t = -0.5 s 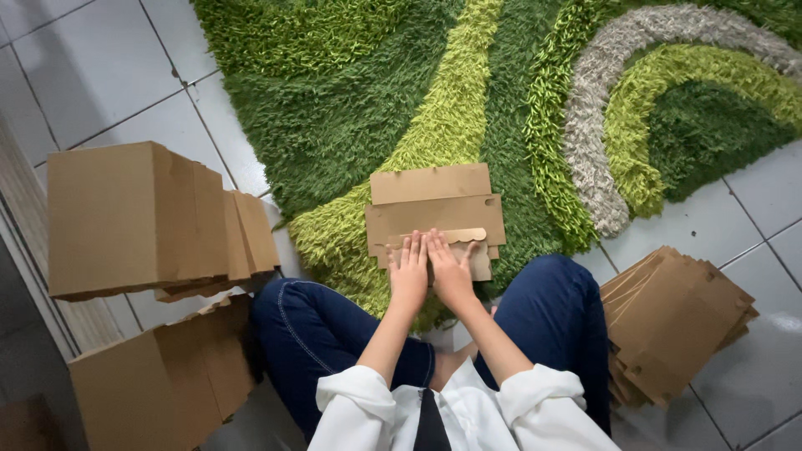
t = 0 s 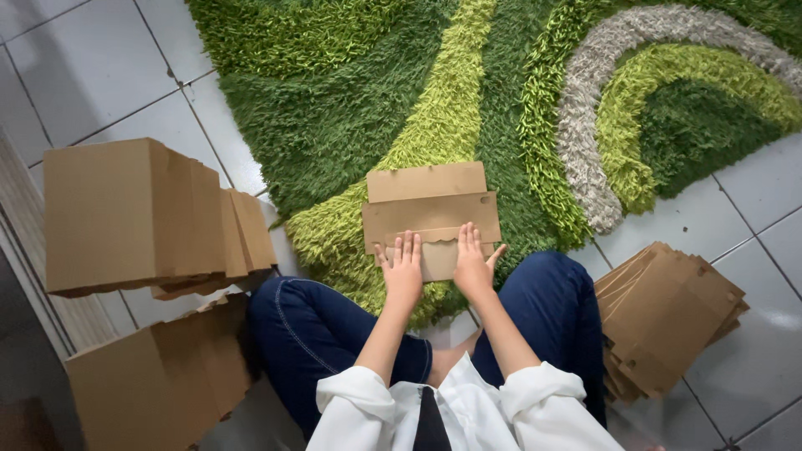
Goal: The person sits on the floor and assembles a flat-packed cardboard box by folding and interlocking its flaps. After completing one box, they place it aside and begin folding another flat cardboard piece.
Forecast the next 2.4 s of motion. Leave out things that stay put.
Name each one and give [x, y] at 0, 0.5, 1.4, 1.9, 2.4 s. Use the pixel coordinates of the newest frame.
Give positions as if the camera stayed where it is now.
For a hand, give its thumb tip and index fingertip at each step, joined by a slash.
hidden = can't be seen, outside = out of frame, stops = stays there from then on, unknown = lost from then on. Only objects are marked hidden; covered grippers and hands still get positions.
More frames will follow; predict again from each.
left hand: [412, 264]/[419, 237] [409, 263]/[417, 237] [393, 262]/[401, 238] [394, 267]/[402, 238] [394, 288]/[395, 250]
right hand: [463, 271]/[464, 226] [439, 274]/[424, 232] [447, 273]/[448, 228] [451, 274]/[430, 234] [468, 255]/[461, 228]

